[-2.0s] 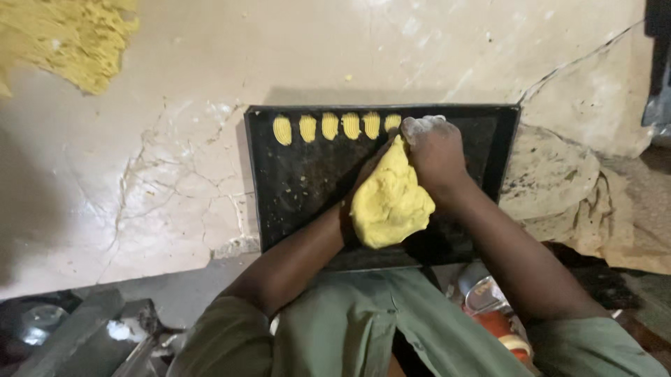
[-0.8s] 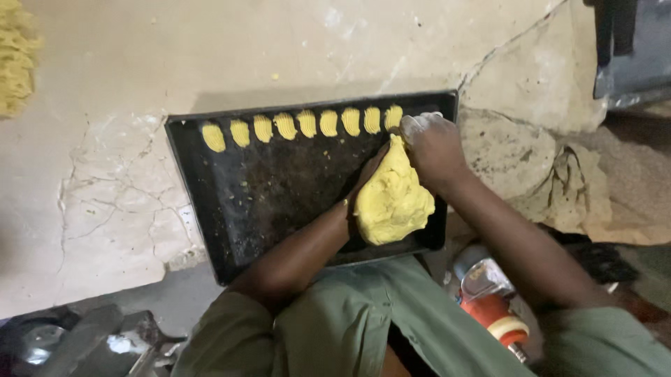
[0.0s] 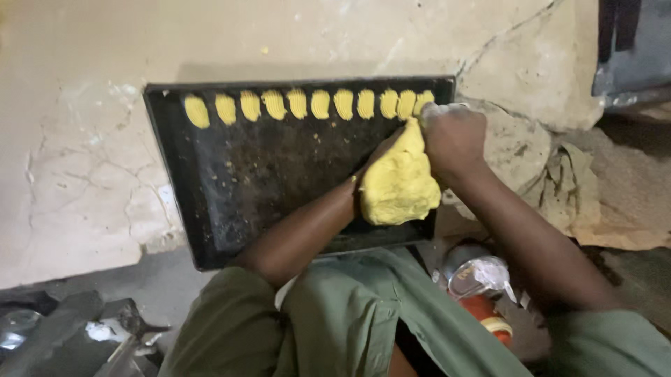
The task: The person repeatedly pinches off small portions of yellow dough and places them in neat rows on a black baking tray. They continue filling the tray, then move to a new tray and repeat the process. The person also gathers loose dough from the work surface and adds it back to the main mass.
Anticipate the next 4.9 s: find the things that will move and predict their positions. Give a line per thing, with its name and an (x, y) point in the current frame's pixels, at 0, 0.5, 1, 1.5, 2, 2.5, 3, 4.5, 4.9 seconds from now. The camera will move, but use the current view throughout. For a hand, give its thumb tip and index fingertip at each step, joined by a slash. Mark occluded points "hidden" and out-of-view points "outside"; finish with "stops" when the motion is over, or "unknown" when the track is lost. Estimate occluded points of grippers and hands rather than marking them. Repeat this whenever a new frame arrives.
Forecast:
large lump of yellow dough: (399, 181) (297, 233) (260, 219) (283, 214) (306, 203) (337, 216) (355, 207) (421, 180) (384, 204)
left hand: (412, 107)/(434, 132) (274, 174)/(308, 173) (223, 152)/(257, 148) (261, 153)/(290, 147) (281, 150)/(317, 150) (314, 150)/(341, 150) (343, 146)/(368, 150) (406, 102)/(475, 123) (379, 135)/(434, 145)
right hand: (433, 119)/(438, 121) (303, 194)/(276, 165) (257, 146)/(249, 133) (295, 169)/(295, 150) (317, 149)/(311, 133) (331, 148)/(328, 133) (362, 154)/(365, 147) (458, 150)/(456, 119) (388, 228)/(398, 202)

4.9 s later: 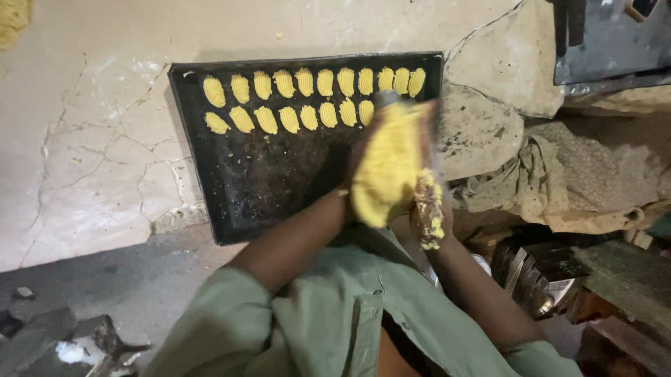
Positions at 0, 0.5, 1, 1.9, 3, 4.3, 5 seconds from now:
large lump of yellow dough: (390, 165) (306, 227) (319, 225) (370, 198) (310, 224) (280, 205) (314, 206)
metal piping nozzle: (386, 99) (303, 173) (315, 169) (385, 142) (292, 174) (254, 150) (296, 149)
left hand: (384, 106)/(431, 114) (301, 183)/(331, 178) (305, 184)/(339, 170) (382, 152)/(401, 159) (291, 179)/(327, 171) (254, 157)/(276, 147) (298, 153)/(315, 152)
right hand: (395, 184)/(403, 159) (370, 156)/(365, 145) (367, 153)/(369, 139) (394, 138)/(402, 131) (332, 126)/(309, 82) (289, 144)/(275, 138) (314, 148)/(304, 132)

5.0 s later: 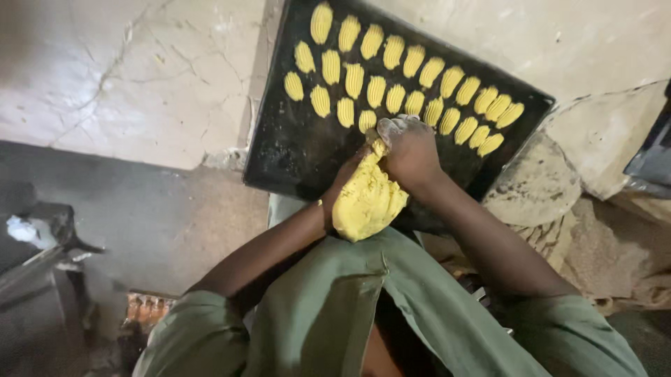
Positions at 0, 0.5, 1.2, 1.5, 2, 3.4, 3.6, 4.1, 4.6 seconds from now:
large lump of yellow dough: (367, 199) (380, 201) (407, 206) (418, 205) (418, 221) (338, 194) (330, 171) (354, 195) (372, 209)
metal piping nozzle: (372, 136) hidden hidden hidden hidden (314, 136) (293, 104) (330, 132) hidden
left hand: (371, 141)/(391, 148) (387, 152)/(402, 157) (418, 155)/(434, 164) (430, 161)/(446, 171) (438, 171)/(455, 183) (312, 142)/(337, 131) (301, 111)/(324, 100) (331, 141)/(351, 136) (354, 157)/(376, 147)
right hand: (392, 143)/(391, 124) (403, 160)/(402, 145) (443, 158)/(442, 152) (445, 169)/(448, 160) (465, 172)/(467, 172) (348, 132)/(331, 121) (319, 112)/(309, 98) (336, 126)/(335, 118) (372, 152)/(367, 143)

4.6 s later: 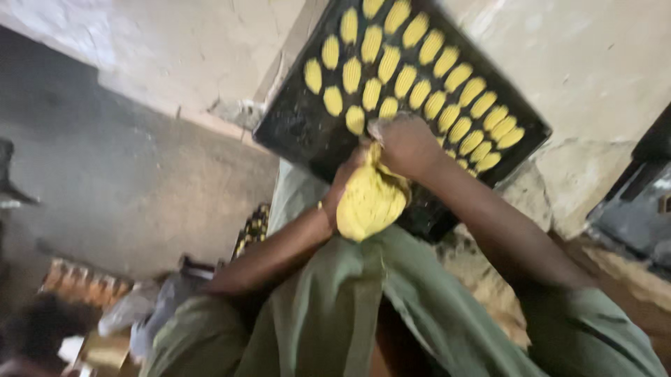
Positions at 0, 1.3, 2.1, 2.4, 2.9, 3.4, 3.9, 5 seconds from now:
large lump of yellow dough: (370, 201) (408, 220) (413, 244) (415, 246) (427, 218) (445, 207) (556, 231) (330, 237)
metal piping nozzle: hidden (415, 171) hidden hidden hidden (486, 149) outside (346, 182)
left hand: (366, 145)/(388, 142) (414, 175)/(431, 179) (430, 201)/(443, 212) (440, 205)/(452, 218) (451, 177)/(464, 182) (476, 156)/(508, 163) (643, 186)/outside (353, 196)/(366, 190)
right hand: (383, 146)/(380, 135) (424, 207)/(425, 188) (441, 209)/(447, 212) (446, 207)/(451, 206) (470, 231)/(497, 185) (491, 207)/(505, 157) (601, 234)/(631, 154) (455, 173)/(478, 158)

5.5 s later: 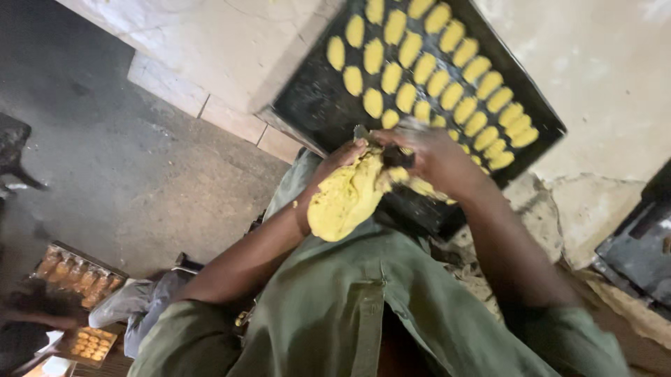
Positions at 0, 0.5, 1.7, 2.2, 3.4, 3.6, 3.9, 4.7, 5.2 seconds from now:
large lump of yellow dough: (345, 197) (349, 167) (394, 211) (414, 226) (427, 257) (427, 243) (414, 217) (346, 171) (348, 173)
metal piping nozzle: (361, 134) (342, 103) (388, 156) (413, 174) hidden hidden (431, 159) (325, 107) (332, 114)
left hand: (357, 146)/(380, 146) (346, 106)/(367, 106) (387, 162)/(398, 166) (410, 191)/(435, 191) (429, 216)/(454, 227) (425, 206)/(453, 208) (433, 164)/(445, 177) (331, 112)/(361, 107) (337, 121)/(365, 114)
right hand: (395, 166)/(386, 132) (370, 107)/(363, 94) (397, 151)/(404, 145) (426, 183)/(424, 178) (445, 212)/(446, 207) (456, 237)/(454, 211) (465, 249)/(475, 208) (354, 113)/(343, 100) (370, 131)/(357, 116)

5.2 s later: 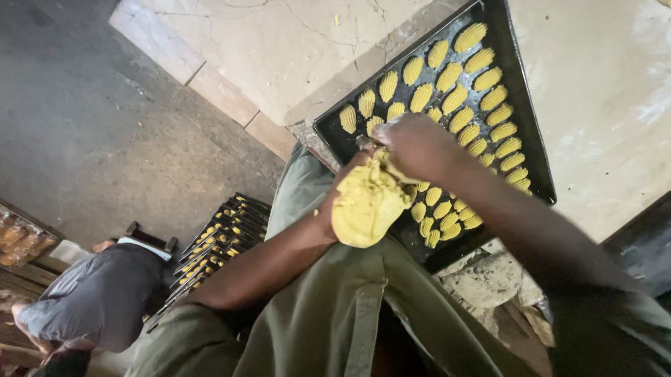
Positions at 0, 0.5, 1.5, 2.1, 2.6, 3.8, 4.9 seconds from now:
large lump of yellow dough: (367, 203) (390, 227) (417, 266) (434, 280) (426, 272) (394, 219) (391, 259)
metal piping nozzle: (364, 142) hidden hidden hidden hidden (407, 149) (438, 252)
left hand: (369, 151)/(396, 149) (384, 177)/(404, 173) (414, 230)/(433, 227) (456, 267)/(448, 242) (431, 248)/(445, 237) (409, 163)/(420, 152) (446, 252)/(417, 267)
right hand: (389, 160)/(379, 142) (382, 171)/(388, 160) (422, 220)/(418, 213) (435, 231)/(432, 220) (449, 233)/(432, 215) (420, 232)/(440, 177) (427, 226)/(427, 228)

